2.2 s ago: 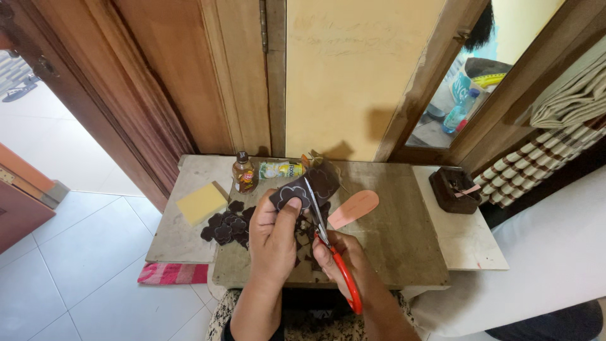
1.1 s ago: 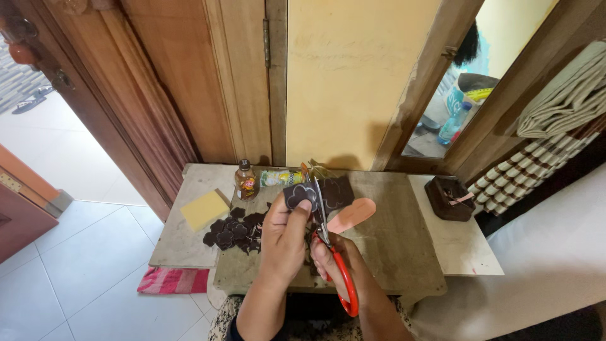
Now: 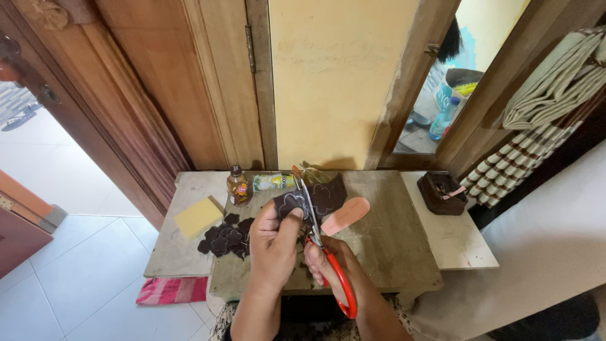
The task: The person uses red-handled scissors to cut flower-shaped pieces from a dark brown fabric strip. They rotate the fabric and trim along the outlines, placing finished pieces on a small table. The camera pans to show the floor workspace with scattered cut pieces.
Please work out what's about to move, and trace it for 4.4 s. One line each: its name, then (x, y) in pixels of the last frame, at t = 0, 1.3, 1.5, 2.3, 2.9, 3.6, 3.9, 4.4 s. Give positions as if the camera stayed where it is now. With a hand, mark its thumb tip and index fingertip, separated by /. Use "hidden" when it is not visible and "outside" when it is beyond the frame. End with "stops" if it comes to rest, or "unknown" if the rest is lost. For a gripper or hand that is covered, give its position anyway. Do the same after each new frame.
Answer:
red-handled scissors: (320, 242) (317, 242) (311, 246) (359, 225) (358, 227) (361, 225) stops
small brown fabric piece with flower outlines: (311, 198) (307, 194) (300, 196) (352, 178) (350, 179) (356, 177) (359, 179) (362, 178)
long narrow brown fabric strip: hidden hidden hidden (317, 226) (318, 232) (277, 199) (272, 200) (317, 201)
left hand: (297, 211)/(304, 203) (293, 205)/(295, 207) (285, 203)/(289, 204) (325, 250)/(304, 236) (318, 260)/(305, 253) (277, 206)/(281, 202) (268, 204)/(278, 208) (308, 219)/(317, 215)
right hand: (311, 246)/(313, 264) (307, 242)/(305, 259) (300, 248)/(301, 266) (350, 226)/(349, 246) (348, 230)/(346, 244) (350, 228)/(349, 244) (351, 227)/(350, 245) (355, 228)/(351, 244)

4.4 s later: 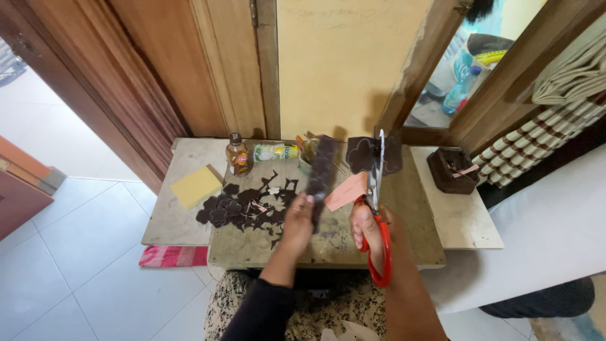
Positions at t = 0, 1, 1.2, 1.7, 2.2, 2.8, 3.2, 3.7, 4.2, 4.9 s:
red-handled scissors: (374, 208) (367, 208) (366, 208) (367, 207) (364, 208) (361, 209) (363, 211) (363, 209) (346, 215) (347, 215)
small brown fabric piece with flower outlines: (374, 154) (362, 157) (365, 157) (365, 156) (360, 158) (355, 159) (359, 160) (360, 159) (340, 165) (341, 168)
long narrow brown fabric strip: (321, 176) (336, 208) (335, 209) (336, 201) (293, 198) (297, 204) (311, 197) (316, 203) stops
left hand: (311, 194)/(321, 190) (325, 233)/(318, 219) (324, 237)/(314, 214) (312, 218)/(308, 208) (266, 198)/(267, 190) (307, 223)/(311, 220) (320, 221)/(321, 226) (277, 244)/(262, 221) outside/(197, 333) (229, 334)/(228, 324)
right hand: (363, 210)/(357, 225) (353, 211)/(353, 230) (353, 210)/(352, 228) (356, 208)/(353, 224) (349, 211)/(349, 224) (346, 213)/(346, 224) (351, 213)/(350, 227) (351, 212)/(350, 226) (334, 219)/(334, 228) (335, 219)/(331, 220)

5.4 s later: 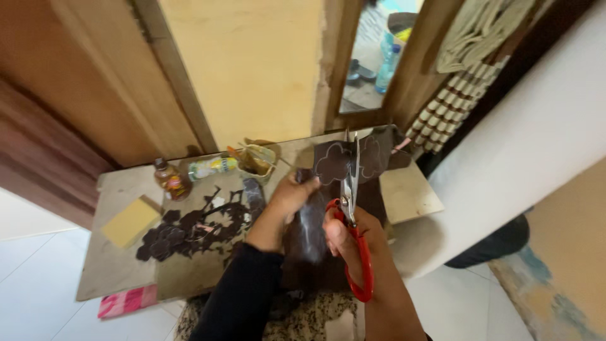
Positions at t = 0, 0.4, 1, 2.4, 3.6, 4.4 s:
red-handled scissors: (349, 216) (328, 217) (269, 237) (225, 233) (240, 234) (200, 170)
small brown fabric piece with flower outlines: (351, 157) (322, 170) (245, 186) (185, 196) (214, 193) (164, 123)
large dark brown fabric sheet: (327, 232) (362, 196) (343, 200) stops
left hand: (322, 177)/(320, 171) (331, 219)/(321, 207) (225, 201)/(233, 199) (179, 207)/(184, 208) (197, 205)/(203, 199) (144, 134)/(155, 135)
right hand: (334, 225)/(329, 232) (311, 226)/(315, 232) (252, 246)/(262, 253) (211, 240)/(218, 252) (229, 239)/(243, 256) (187, 175)/(200, 200)

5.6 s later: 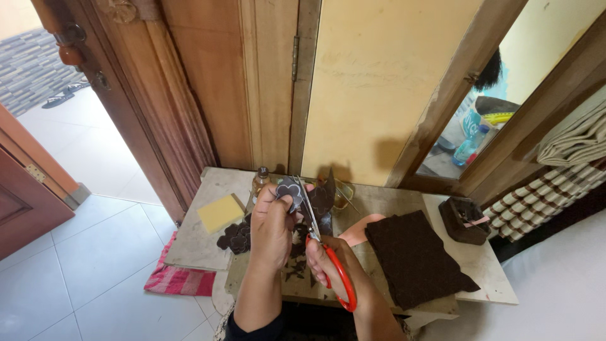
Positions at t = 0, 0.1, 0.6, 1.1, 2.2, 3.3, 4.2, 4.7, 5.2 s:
red-handled scissors: (319, 239) (320, 238) (328, 237) (330, 237) (323, 232) (334, 231) (329, 243) stops
small brown fabric piece with flower outlines: (309, 195) (312, 195) (318, 198) (323, 201) (318, 201) (306, 271) stops
brown fabric flower cutout: hidden hidden hidden hidden hidden (292, 200) (303, 204) stops
left hand: (286, 194)/(291, 193) (290, 194)/(295, 190) (305, 194)/(311, 193) (307, 197)/(312, 195) (301, 197)/(302, 200) (298, 203)/(299, 203) (305, 202)/(311, 205) stops
right hand: (313, 240)/(314, 262) (314, 238)/(315, 260) (323, 237)/(320, 257) (324, 236)/(321, 254) (317, 231)/(317, 253) (320, 234)/(320, 244) (320, 248)/(319, 260) (326, 248)/(324, 264) (323, 244)/(322, 262)

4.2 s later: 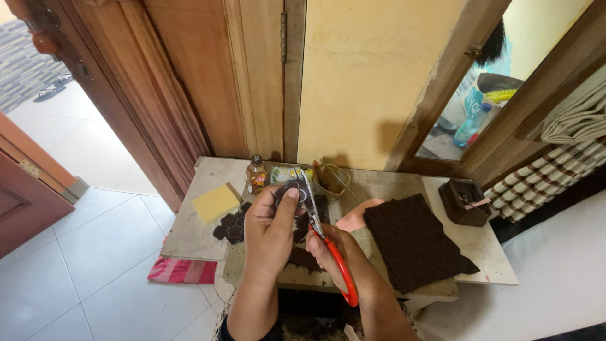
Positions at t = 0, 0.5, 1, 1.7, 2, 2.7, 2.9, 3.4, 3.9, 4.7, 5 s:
red-handled scissors: (320, 233) (324, 234) (321, 232) (309, 222) (307, 230) (307, 233) (307, 232) (305, 230) (300, 231) (295, 232) (294, 231)
brown fabric flower cutout: (291, 193) (294, 197) (291, 196) (284, 186) (276, 190) (272, 191) (273, 191) (271, 189) (266, 192) (254, 192) (253, 192)
left hand: (293, 192)/(300, 194) (296, 194)/(303, 195) (296, 192)/(302, 192) (290, 189)/(295, 186) (281, 193)/(287, 189) (275, 194)/(282, 196) (277, 195)/(284, 193) (276, 194)/(283, 194) (271, 196)/(278, 196) (261, 197)/(269, 195) (260, 196)/(268, 196)
right hand: (310, 239)/(311, 250) (316, 238)/(317, 254) (314, 234)/(314, 251) (307, 229)/(302, 248) (301, 234)/(301, 255) (297, 236)/(303, 253) (298, 237)/(303, 254) (296, 235)/(298, 249) (292, 239)/(294, 249) (287, 242)/(292, 253) (285, 240)/(293, 252)

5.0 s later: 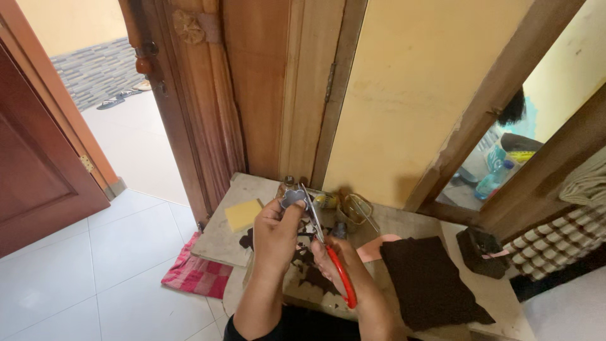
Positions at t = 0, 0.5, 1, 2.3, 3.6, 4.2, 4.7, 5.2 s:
red-handled scissors: (322, 239) (323, 239) (322, 242) (326, 236) (349, 236) (375, 239) (382, 240) (384, 241)
small brown fabric piece with flower outlines: (315, 278) (315, 278) (315, 278) (315, 278) (315, 278) (315, 278) (342, 283) (344, 283)
brown fabric flower cutout: (294, 199) (295, 201) (293, 204) (309, 201) (320, 224) (305, 231) hidden hidden
left hand: (300, 203)/(305, 204) (300, 204)/(307, 207) (298, 208)/(304, 209) (311, 202)/(313, 205) (321, 217)/(322, 216) (308, 228)/(303, 228) (340, 270)/(343, 256) (340, 292)/(340, 272)
right hand: (314, 244)/(318, 259) (316, 243)/(317, 257) (315, 247)/(320, 262) (319, 236)/(314, 255) (354, 230)/(339, 256) (373, 234)/(364, 253) (377, 237)/(372, 256) (379, 238)/(375, 258)

